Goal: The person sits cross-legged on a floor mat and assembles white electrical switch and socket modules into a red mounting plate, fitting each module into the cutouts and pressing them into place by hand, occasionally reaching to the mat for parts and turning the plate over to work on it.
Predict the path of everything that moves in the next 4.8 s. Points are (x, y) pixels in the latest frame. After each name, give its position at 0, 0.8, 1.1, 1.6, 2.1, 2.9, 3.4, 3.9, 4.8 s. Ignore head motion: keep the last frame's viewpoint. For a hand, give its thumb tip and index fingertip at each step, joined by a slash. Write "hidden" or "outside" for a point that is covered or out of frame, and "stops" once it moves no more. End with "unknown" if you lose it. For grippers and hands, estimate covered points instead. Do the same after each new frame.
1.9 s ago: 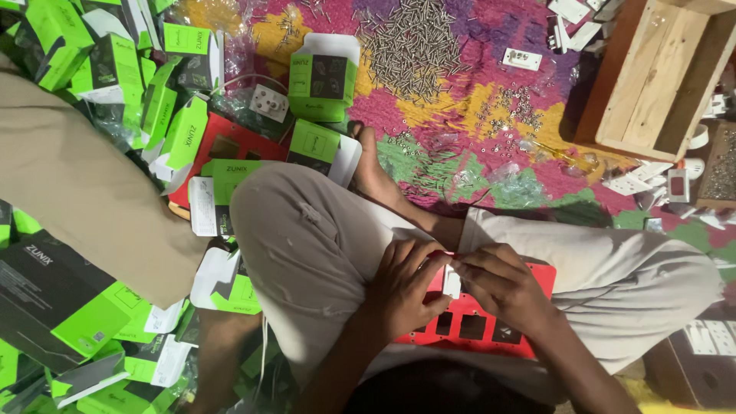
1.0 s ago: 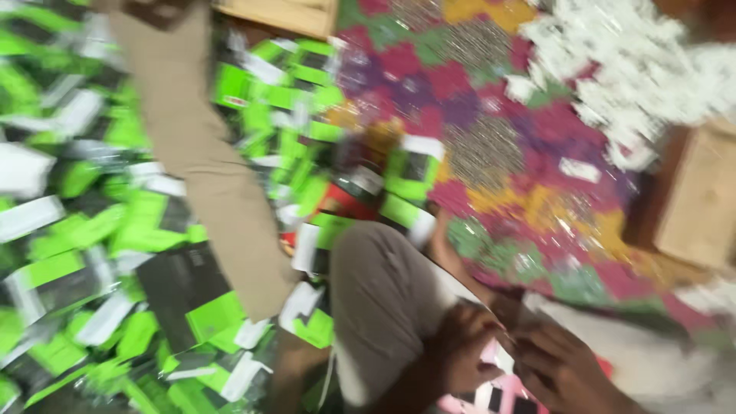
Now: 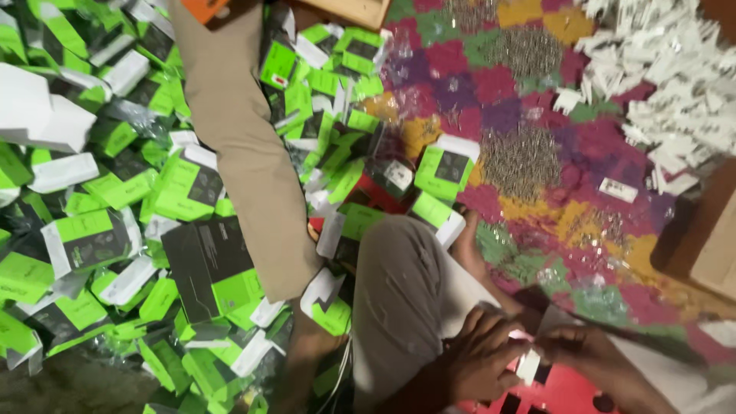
red mounting plate: (550, 389) (537, 405) outside (519, 374) (530, 369) outside stops
white switch module: (528, 366) (519, 382) (521, 392) hidden hidden outside outside stops
left hand: (519, 381)/(531, 347) outside/(525, 347) (516, 374)/(472, 306) (524, 394)/(526, 341) (532, 399)/(535, 349) outside/(504, 363) outside/(502, 366) outside/(500, 370) outside/(501, 373)
right hand: (537, 352)/(536, 350) (530, 366)/(524, 362) outside/(530, 398) (582, 222)/(589, 226) (619, 246)/(620, 242) outside outside outside outside

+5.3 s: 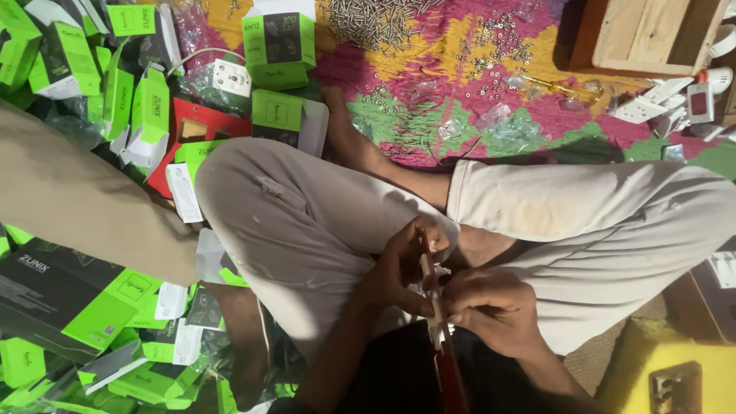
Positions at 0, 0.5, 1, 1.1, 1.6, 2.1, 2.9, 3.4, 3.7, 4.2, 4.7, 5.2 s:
red mounting plate: (440, 331) (441, 331) (441, 344) (441, 342) (436, 346) (439, 351) (439, 348) (441, 349) (442, 350) (447, 356) stops
white switch module: (438, 323) (441, 336) (451, 369) (452, 374) (446, 382) (450, 385) (450, 384) (452, 384) (453, 385) (457, 396) stops
left hand: (433, 314)/(429, 246) (437, 325)/(437, 256) (439, 369)/(435, 284) (441, 372)/(441, 284) (437, 381)/(433, 294) (439, 384)/(434, 296) (439, 382)/(435, 294) (441, 384)/(437, 295) (442, 384)/(438, 294) (446, 390)/(446, 302) (446, 394)/(447, 296) (446, 398)/(446, 293)
right hand: (448, 314)/(451, 308) (460, 326)/(455, 320) (473, 366)/(471, 357) (476, 363)/(468, 358) (473, 369)/(466, 366) (477, 374)/(471, 368) (464, 377)/(479, 383) (471, 384)/(476, 380) (475, 382)/(476, 376) (479, 375)/(466, 371) (485, 381)/(472, 385) (488, 383)/(475, 384)

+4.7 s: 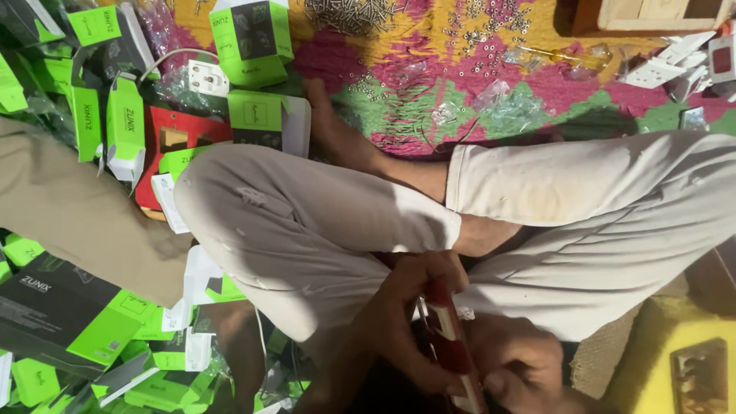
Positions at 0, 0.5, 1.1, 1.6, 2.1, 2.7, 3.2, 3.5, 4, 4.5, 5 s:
red mounting plate: (453, 352) (455, 352) (459, 349) (462, 347) (452, 340) (443, 344) (480, 269) (470, 204) (475, 200) (470, 205) (478, 206)
white switch module: (467, 394) (470, 395) (473, 392) (479, 393) (464, 381) (452, 375) (429, 239) (443, 193) (454, 185) (451, 181) (447, 186)
left hand: (456, 391)/(451, 290) (456, 395)/(451, 287) (457, 395)/(454, 294) (462, 397)/(465, 288) (451, 382)/(447, 292) (438, 375)/(443, 278) (408, 229)/(389, 204) (420, 201)/(393, 174) (446, 207)/(410, 154) (463, 202)/(447, 158) (451, 207)/(442, 161)
right hand: (495, 376)/(483, 378) (498, 378)/(486, 378) (498, 359)/(481, 351) (506, 355)/(493, 357) (482, 334)/(480, 318) (474, 355)/(462, 325) (481, 47)/(481, 44) outside (395, 15)/(399, 3) (511, 159)/(525, 160) (493, 221)/(485, 215)

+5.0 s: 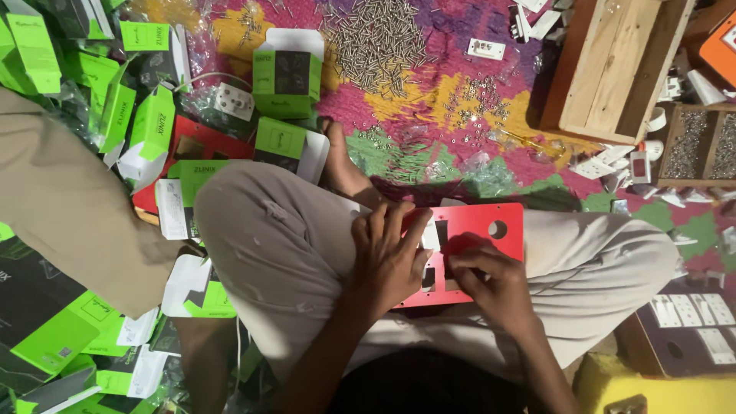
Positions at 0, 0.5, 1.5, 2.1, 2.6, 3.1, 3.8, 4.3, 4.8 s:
red mounting plate: (452, 255) (457, 258) (463, 259) (466, 256) (460, 258) (447, 258) (382, 187) (390, 195) (411, 202)
white switch module: (429, 233) (430, 239) (437, 239) (440, 239) (438, 236) (427, 234) (415, 189) (422, 201) (440, 221)
left hand: (430, 254)/(428, 211) (423, 260)/(431, 218) (426, 263)/(436, 216) (430, 260)/(437, 216) (437, 294)/(437, 229) (418, 286)/(424, 252) (395, 257)/(391, 227) (396, 266)/(401, 223) (406, 276)/(412, 251)
right hand: (462, 272)/(456, 265) (461, 262)/(466, 255) (448, 265)/(443, 261) (447, 259)/(445, 256) (460, 246)/(471, 250) (461, 120)/(474, 112) (462, 110)/(466, 122) (474, 146)/(477, 150) (440, 221)/(437, 206)

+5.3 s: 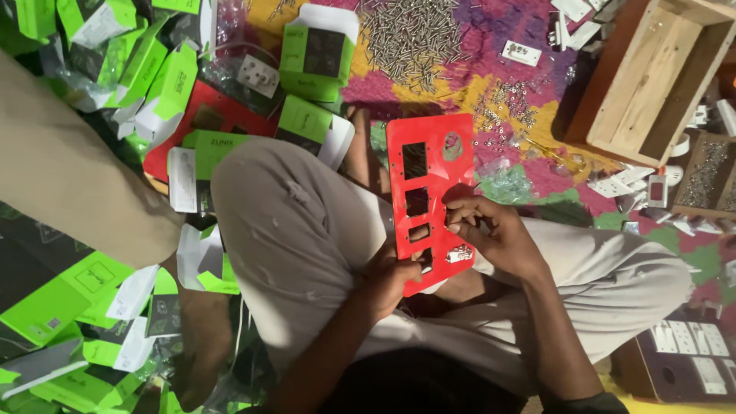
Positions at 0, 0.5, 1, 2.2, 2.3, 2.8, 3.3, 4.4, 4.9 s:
red mounting plate: (431, 201) (441, 201) (462, 197) (455, 194) (468, 194) (450, 198) (450, 250) (436, 253) (444, 251)
white switch module: (457, 225) (463, 223) (474, 223) hidden hidden hidden (403, 222) (415, 226) (418, 228)
white switch module: (521, 53) (521, 53) (521, 53) (521, 53) (521, 53) (521, 53) (506, 50) (436, 229) (443, 235)
left hand: (417, 277)/(433, 245) (427, 277)/(437, 255) (445, 273)/(455, 263) (450, 264)/(456, 235) (456, 267)/(461, 245) (441, 270)/(446, 239) (411, 260)/(421, 247) (434, 256)/(422, 213) (437, 241)/(431, 211)
right hand: (455, 228)/(449, 208) (457, 226)/(459, 208) (475, 222)/(475, 216) (472, 217)/(473, 200) (479, 213)/(480, 203) (463, 219)/(470, 205) (495, 59)/(494, 51) (439, 222)/(436, 210) (451, 251)/(439, 263)

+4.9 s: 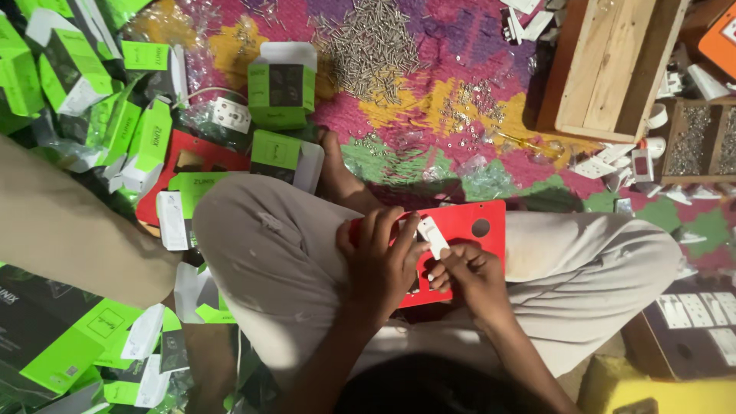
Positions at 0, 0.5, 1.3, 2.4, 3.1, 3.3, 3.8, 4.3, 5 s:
red mounting plate: (435, 253) (434, 256) (437, 257) (428, 257) (444, 264) (444, 264) (438, 264) (437, 267) (429, 269)
white switch module: (434, 237) (425, 238) (428, 238) (420, 234) (429, 247) (428, 249) stops
left hand: (427, 244)/(416, 216) (431, 251)/(422, 217) (439, 266)/(425, 222) (427, 258)/(409, 210) (434, 260)/(423, 226) (434, 259)/(423, 226) (432, 262)/(425, 226) (429, 264)/(425, 228) (428, 323)/(422, 232)
right hand: (447, 251)/(437, 264) (450, 244)/(449, 257) (409, 68)/(410, 64) (449, 220)/(447, 214) (445, 232)/(441, 227) (439, 232)/(444, 222) (440, 237)/(438, 227) (438, 238)/(435, 227) (456, 154)/(452, 161)

